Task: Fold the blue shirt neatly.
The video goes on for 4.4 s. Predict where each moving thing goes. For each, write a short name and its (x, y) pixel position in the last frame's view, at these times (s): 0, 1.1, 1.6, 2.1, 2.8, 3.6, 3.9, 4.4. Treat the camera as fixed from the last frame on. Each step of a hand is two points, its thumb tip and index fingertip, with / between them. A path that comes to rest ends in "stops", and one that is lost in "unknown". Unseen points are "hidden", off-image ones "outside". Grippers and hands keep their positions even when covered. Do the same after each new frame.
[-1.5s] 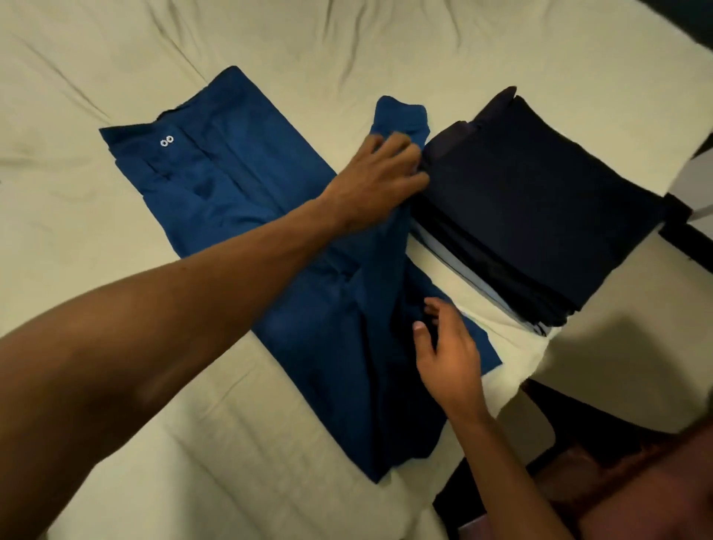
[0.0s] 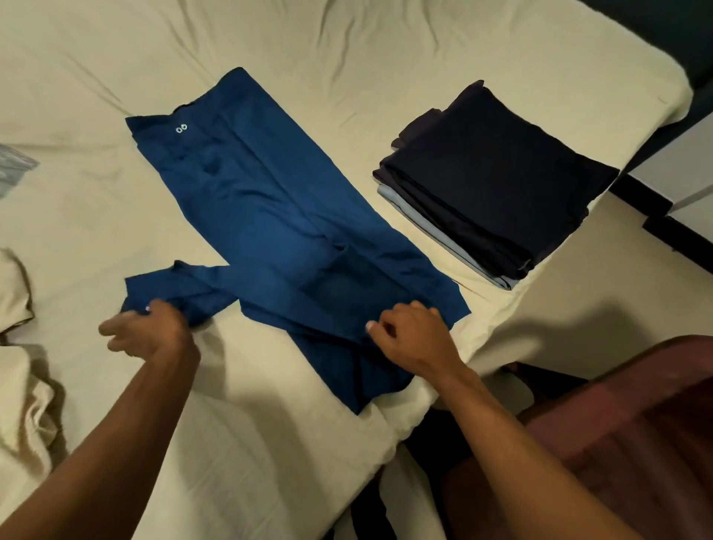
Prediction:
blue button-up shirt: (306, 245) (304, 240) (306, 252) (283, 241) (282, 241) (287, 241) (279, 245) (288, 246)
left hand: (154, 311)/(132, 316) (350, 251)/(344, 241) (338, 215)/(337, 188) (276, 151)/(273, 125) (271, 151)/(268, 117) (169, 303)/(166, 291) (98, 310)/(110, 292) (133, 315)/(112, 323)
right hand: (373, 323)/(389, 338) (415, 284)/(411, 263) (346, 238)/(341, 203) (294, 187)/(294, 159) (291, 189)/(293, 165) (300, 336)/(315, 287) (346, 348)/(341, 321) (366, 370)/(353, 348)

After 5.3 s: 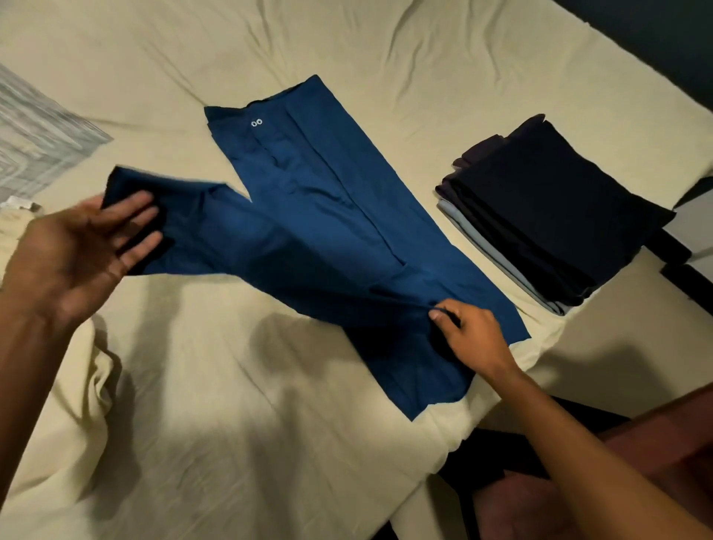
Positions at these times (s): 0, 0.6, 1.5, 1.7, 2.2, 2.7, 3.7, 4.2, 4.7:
blue button-up shirt: (356, 245) (366, 230) (368, 231) (367, 232) (365, 229) (365, 235) (350, 234) (341, 209) (339, 214)
left hand: (116, 218)/(135, 197) (226, 64)/(229, 62) (353, 239)/(345, 250) (350, 241)/(340, 253) (420, 318)/(398, 318) (415, 328)/(407, 328) (326, 187)/(319, 166) (290, 142)/(285, 118) (256, 118)/(242, 117)
right hand: (434, 311)/(433, 317) (430, 264)/(456, 273) (456, 276)/(455, 282) (468, 290)/(495, 292) (436, 316)/(441, 288) (461, 321)/(453, 303) (335, 193)/(328, 181) (301, 149)/(299, 131) (312, 106)/(320, 102)

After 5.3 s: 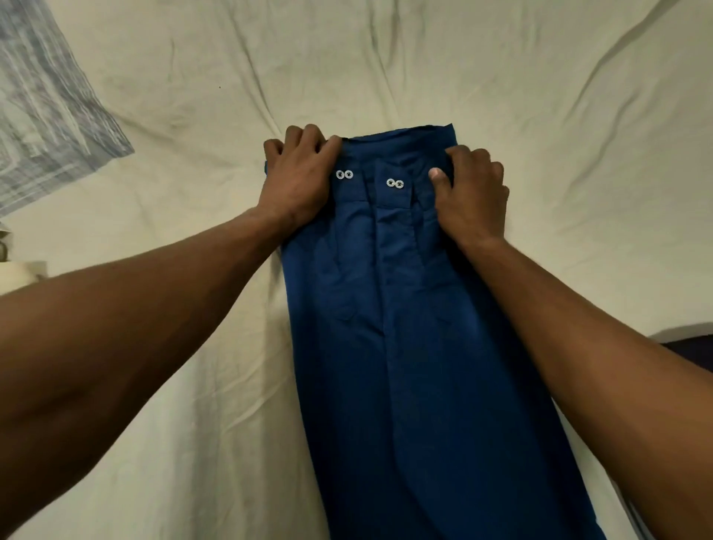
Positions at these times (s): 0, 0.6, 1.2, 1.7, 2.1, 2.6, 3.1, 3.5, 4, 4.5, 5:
blue button-up shirt: (412, 356) (413, 367) (451, 483) (454, 518) (457, 533) outside outside outside outside outside outside
left hand: (322, 165)/(328, 150) (300, 201)/(300, 183) (314, 400)/(334, 384) (304, 427)/(322, 410) (313, 383)/(288, 371) (341, 440)/(350, 431) (373, 491)/(355, 451) outside outside outside (335, 494)/(317, 524)
right hand: (438, 167)/(449, 154) (443, 187)/(440, 181) (535, 346)/(500, 340) (551, 356)/(533, 359) (508, 340)/(517, 352) (548, 364)/(543, 363) (520, 450)/(507, 417) (591, 536)/(568, 489) outside outside (552, 452)/(564, 423)

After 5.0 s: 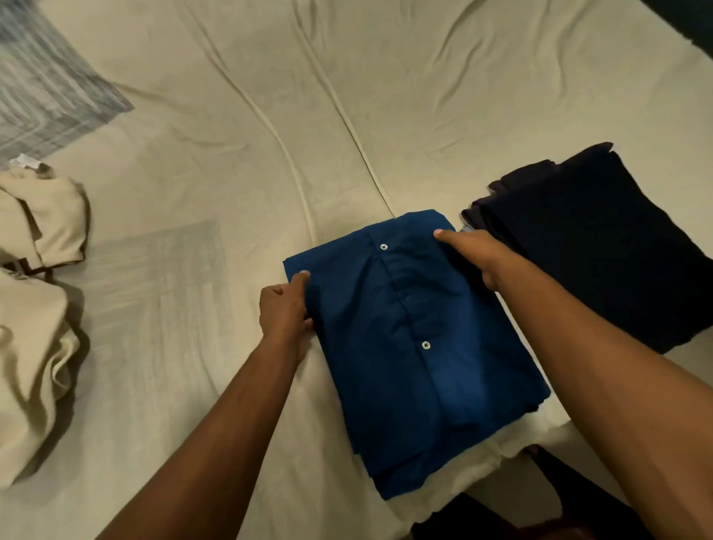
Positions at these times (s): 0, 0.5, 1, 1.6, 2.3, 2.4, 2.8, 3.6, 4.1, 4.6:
blue button-up shirt: (412, 343) (409, 332) (397, 329) (397, 322) (399, 326) (400, 327) (398, 325) (443, 376) (345, 349) (343, 339)
left hand: (305, 270)/(297, 291) (285, 248)/(282, 238) (353, 295)/(340, 259) (349, 400)/(355, 404) (393, 415)/(375, 408) (401, 417)/(389, 409) (385, 409)/(371, 392) (261, 403)/(282, 347) (245, 272)/(261, 283) (320, 341)/(313, 296)
right hand: (430, 232)/(449, 236) (422, 211)/(429, 210) (397, 293)/(409, 257) (432, 366)/(440, 324) (477, 366)/(479, 366) (484, 368)/(484, 362) (487, 365)/(483, 355) (635, 299)/(647, 271) (401, 281)/(413, 256) (365, 341)/(378, 298)

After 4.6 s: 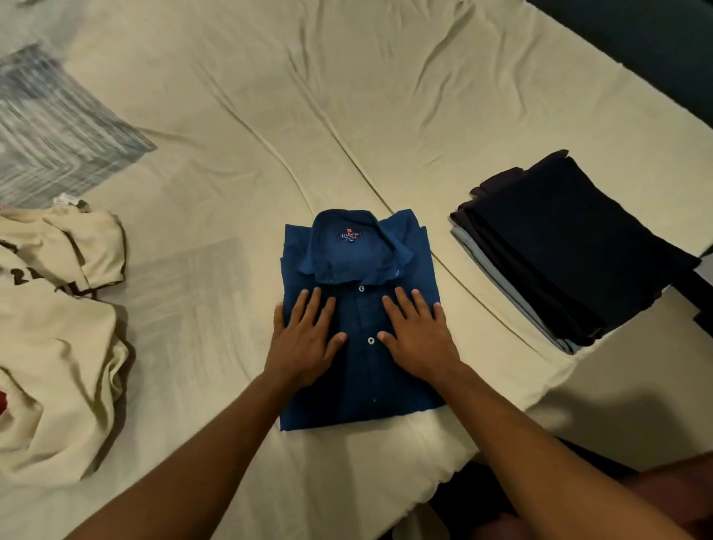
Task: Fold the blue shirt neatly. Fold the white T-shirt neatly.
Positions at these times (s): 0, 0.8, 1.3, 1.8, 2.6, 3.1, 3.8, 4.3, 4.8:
blue button-up shirt: (362, 326) (366, 321) (365, 317) (369, 319) (604, 201) (569, 237) (580, 233) (570, 231) (570, 231)
cream-white sleeveless T-shirt: (61, 340) (61, 340) (61, 340) (61, 340) (61, 340) (61, 340) (61, 340) (61, 340) (105, 313)
left hand: (343, 329)/(330, 295) (327, 257)/(314, 228) (303, 289)/(273, 276) (314, 285)/(308, 281) (542, 160)/(542, 143) (549, 255)/(524, 261) (490, 270)/(482, 286) (191, 320)/(200, 325) (2, 395)/outside
right hand: (380, 328)/(388, 292) (372, 251)/(383, 224) (405, 272)/(436, 255) (421, 295)/(421, 287) (641, 150)/(632, 149) (625, 218)/(654, 230) (552, 219)/(572, 200) (253, 293)/(275, 279) (25, 385)/(62, 357)

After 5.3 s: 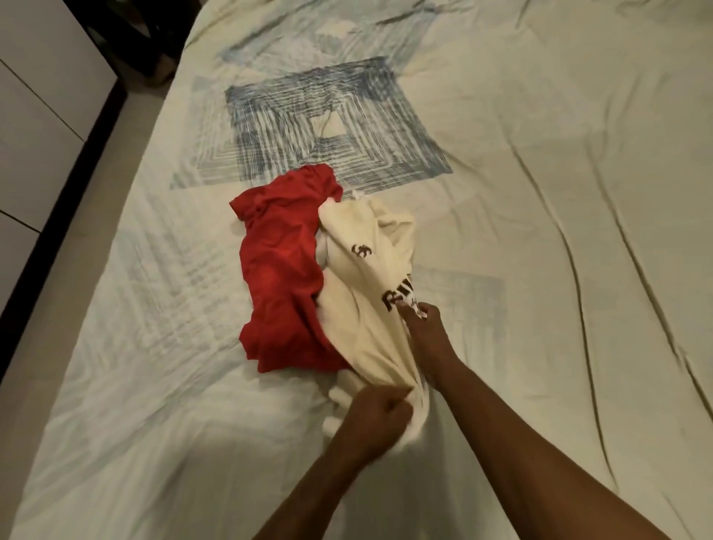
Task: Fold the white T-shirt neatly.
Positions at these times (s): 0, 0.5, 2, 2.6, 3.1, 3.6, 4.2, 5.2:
cream-white sleeveless T-shirt: (370, 306) (404, 409) (448, 399) (569, 385) outside (691, 293) (572, 361) (630, 354)
left hand: (409, 401)/(413, 401) (380, 363)/(374, 361) (529, 300)/(535, 309) outside unknown
right hand: (396, 301)/(405, 309) (446, 423)/(439, 419) (635, 314)/(648, 340) outside unknown

